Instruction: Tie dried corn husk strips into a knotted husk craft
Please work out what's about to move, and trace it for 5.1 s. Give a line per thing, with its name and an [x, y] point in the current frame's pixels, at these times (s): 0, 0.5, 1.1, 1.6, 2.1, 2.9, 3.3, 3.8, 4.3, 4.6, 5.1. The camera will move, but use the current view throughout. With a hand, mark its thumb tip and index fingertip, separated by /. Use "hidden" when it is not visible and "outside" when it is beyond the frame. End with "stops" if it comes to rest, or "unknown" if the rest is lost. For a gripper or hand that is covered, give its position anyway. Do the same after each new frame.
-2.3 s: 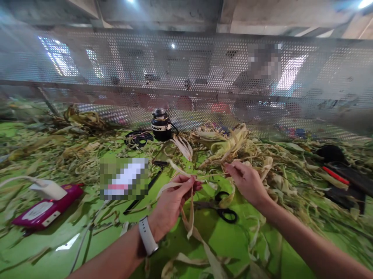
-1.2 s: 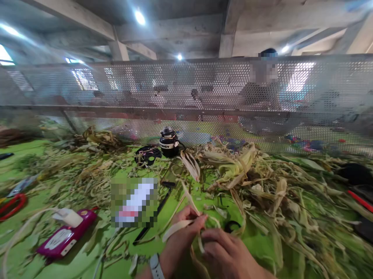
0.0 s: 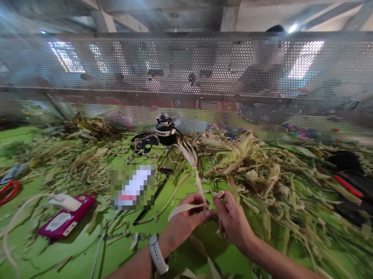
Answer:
knotted corn husk strips: [207, 205] [208, 208] [199, 199] [202, 205] [207, 200] [205, 207] [205, 206] [213, 222] [210, 206] [203, 198] [205, 201]
left hand: [213, 213]/[208, 207] [212, 213]/[209, 209] [202, 198]/[197, 190] [208, 211]/[209, 205] [208, 207]/[205, 195] [203, 201]/[199, 191] [202, 202]/[202, 197] [215, 227]/[216, 229] [213, 212]/[207, 209] [203, 198]/[199, 194] [207, 204]/[205, 197]
right hand: [214, 198]/[215, 205] [214, 198]/[214, 205] [208, 209]/[206, 213] [212, 205]/[212, 208] [210, 201]/[214, 207] [214, 225]/[206, 221] [224, 219]/[215, 214] [217, 215]/[209, 211] [215, 196]/[214, 191] [218, 204]/[211, 201] [215, 214]/[204, 200]

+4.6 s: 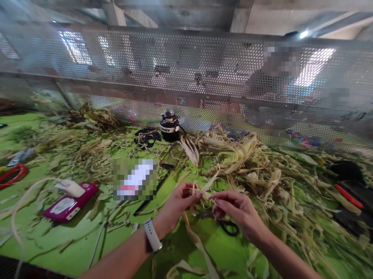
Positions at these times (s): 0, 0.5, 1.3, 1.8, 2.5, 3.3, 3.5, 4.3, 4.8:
knotted corn husk strips: [203, 195] [206, 197] [211, 199] [209, 201] [208, 201] [210, 205] [210, 205] [218, 225] [218, 225]
left hand: [204, 194]/[200, 191] [207, 201]/[206, 194] [211, 204]/[209, 199] [210, 205]/[209, 202] [214, 210]/[211, 203] [214, 212]/[212, 209] [214, 212]/[214, 211] [219, 232]/[223, 228] [215, 230]/[222, 235]
right hand: [218, 201]/[212, 198] [215, 211]/[204, 197] [210, 203]/[217, 221] [208, 207]/[217, 221] [210, 205]/[216, 219] [210, 204]/[215, 217] [210, 202]/[215, 209] [218, 192]/[217, 195] [218, 194]/[218, 196]

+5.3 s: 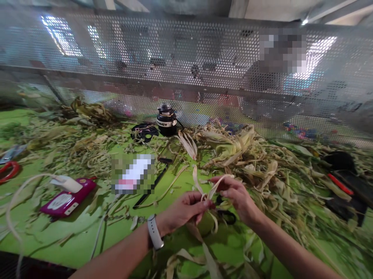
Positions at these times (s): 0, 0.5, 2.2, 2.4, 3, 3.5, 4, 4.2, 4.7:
knotted corn husk strips: [207, 198] [204, 191] [196, 210] [194, 220] [212, 212] [210, 210] [195, 179] [198, 183] [198, 186]
left hand: [213, 203]/[214, 211] [208, 194]/[210, 191] [213, 219]/[209, 210] unknown
right hand: [218, 189]/[212, 180] [225, 180]/[224, 179] [205, 210]/[198, 193] [199, 210]/[189, 206] [211, 190]/[207, 193] [214, 184]/[219, 193] [210, 199]/[214, 210] [198, 208]/[201, 215] [209, 198]/[207, 196]

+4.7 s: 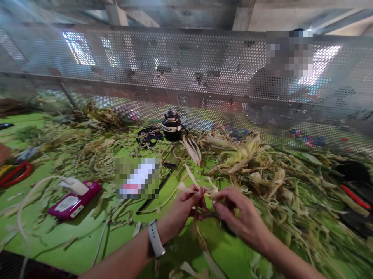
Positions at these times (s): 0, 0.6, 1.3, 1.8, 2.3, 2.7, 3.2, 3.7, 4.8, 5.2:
knotted corn husk strips: [203, 194] [203, 202] [215, 212] [209, 203] [205, 196] [206, 186] [202, 192] [200, 189] [204, 188] [222, 183]
left hand: [207, 192]/[207, 196] [212, 202]/[208, 208] [220, 223]/[218, 224] [212, 203]/[210, 208] [211, 200]/[208, 200] [204, 190]/[206, 188] [208, 196]/[205, 193] [203, 189]/[202, 190] [208, 190]/[207, 187] [221, 184]/[223, 181]
right hand: [214, 207]/[212, 205] [217, 203]/[223, 214] [215, 201]/[212, 207] [217, 204]/[224, 216] [218, 199]/[222, 208] [216, 202]/[218, 203] [206, 214]/[209, 229] [207, 211]/[212, 225] [214, 206]/[215, 208] [231, 184]/[232, 191]

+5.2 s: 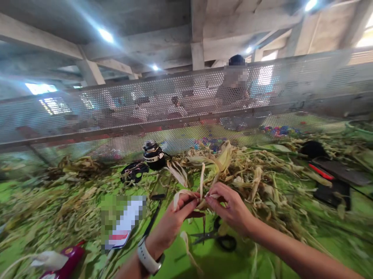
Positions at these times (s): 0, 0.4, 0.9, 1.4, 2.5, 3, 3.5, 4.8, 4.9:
knotted corn husk strips: [200, 200] [200, 200] [201, 202] [208, 215] [203, 213] [194, 203] [199, 204] stops
left hand: [198, 201]/[202, 198] [202, 205]/[203, 199] [204, 205]/[205, 201] [209, 218]/[209, 217] [205, 214]/[206, 219] [196, 199]/[198, 201] [201, 207]/[202, 208] unknown
right hand: [208, 199]/[211, 205] [205, 199]/[210, 205] [205, 198]/[208, 202] [207, 193]/[211, 203] [208, 188]/[213, 202] [201, 208]/[204, 208] [203, 203]/[208, 208] stops

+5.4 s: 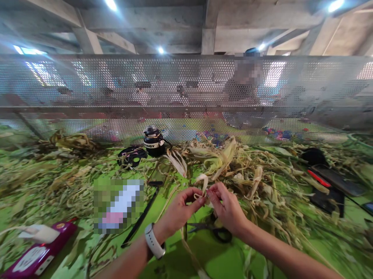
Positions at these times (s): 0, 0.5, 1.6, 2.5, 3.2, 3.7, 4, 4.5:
knotted corn husk strips: [203, 191] [200, 183] [201, 201] [205, 198] [203, 209] [202, 213] [203, 209] [205, 219]
left hand: [208, 200]/[206, 198] [200, 189]/[196, 188] [205, 210]/[206, 210] [206, 201]/[203, 195] [203, 211]/[204, 188] [203, 215]/[201, 182] [200, 217]/[201, 182] [201, 218]/[204, 185]
right hand: [208, 192]/[209, 196] [209, 189]/[208, 176] [206, 200]/[208, 201] [213, 197]/[206, 197] [206, 212]/[200, 192] [203, 216]/[199, 191] [203, 216]/[200, 199] [208, 217]/[204, 215]

